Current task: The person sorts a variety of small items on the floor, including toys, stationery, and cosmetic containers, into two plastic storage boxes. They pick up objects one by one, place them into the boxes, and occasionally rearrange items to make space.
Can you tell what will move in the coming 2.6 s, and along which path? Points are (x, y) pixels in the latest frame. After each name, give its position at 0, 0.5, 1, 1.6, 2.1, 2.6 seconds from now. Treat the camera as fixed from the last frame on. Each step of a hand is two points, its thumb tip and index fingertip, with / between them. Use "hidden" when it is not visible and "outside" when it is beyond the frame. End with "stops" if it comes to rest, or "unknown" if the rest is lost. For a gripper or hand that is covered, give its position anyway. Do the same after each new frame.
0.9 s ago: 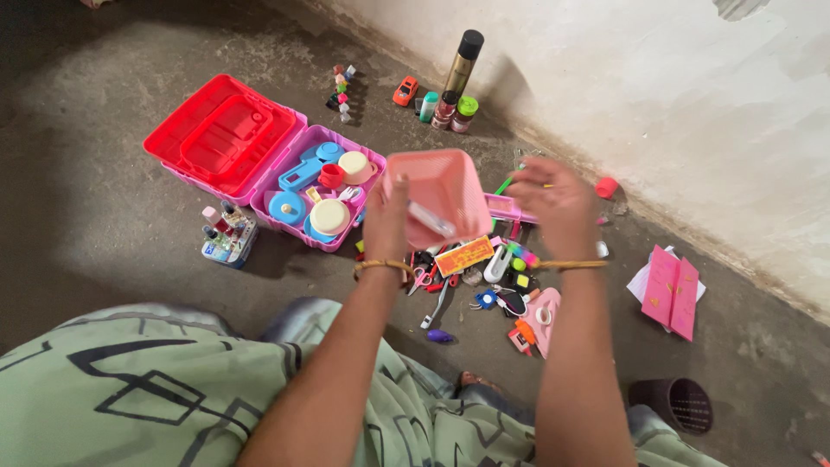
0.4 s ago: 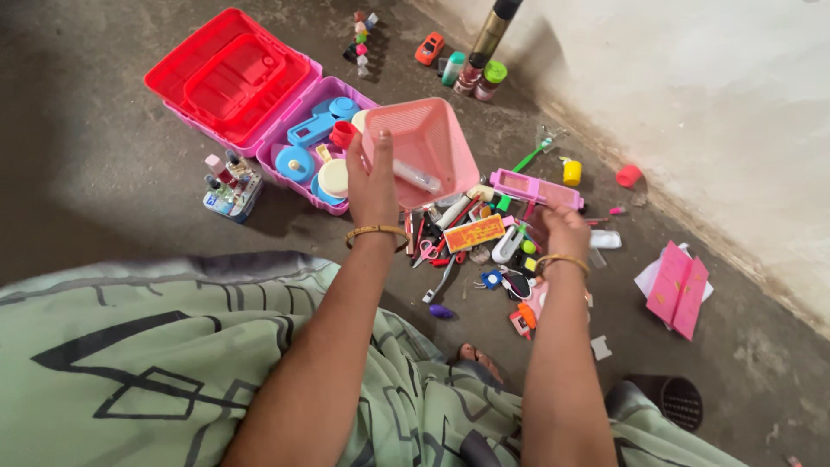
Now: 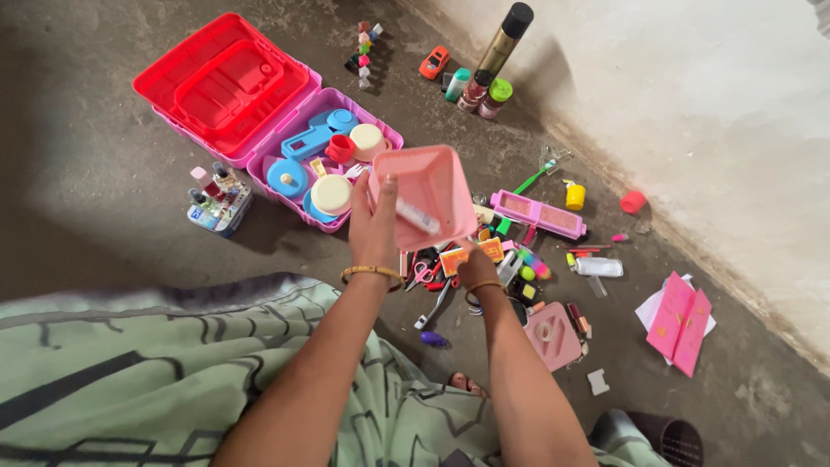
pink plastic basket: (421, 196) (411, 199) (405, 201) (454, 198) (443, 200) (427, 198)
small orange and blue carton: (472, 256) (479, 262) (489, 270) stops
small purple oval object: (433, 339) (433, 339) (433, 339) (441, 386) hidden hidden
left hand: (390, 180)/(367, 173) (381, 182)/(360, 177) (372, 185)/(356, 181) (417, 191)/(398, 185) (406, 189)/(386, 185) (392, 190)/(374, 186)
right hand: (463, 260)/(458, 236) (488, 273)/(485, 267) (482, 272)/(476, 267) (444, 384)/(457, 369) (493, 306)/(503, 304) (523, 290)/(532, 286)

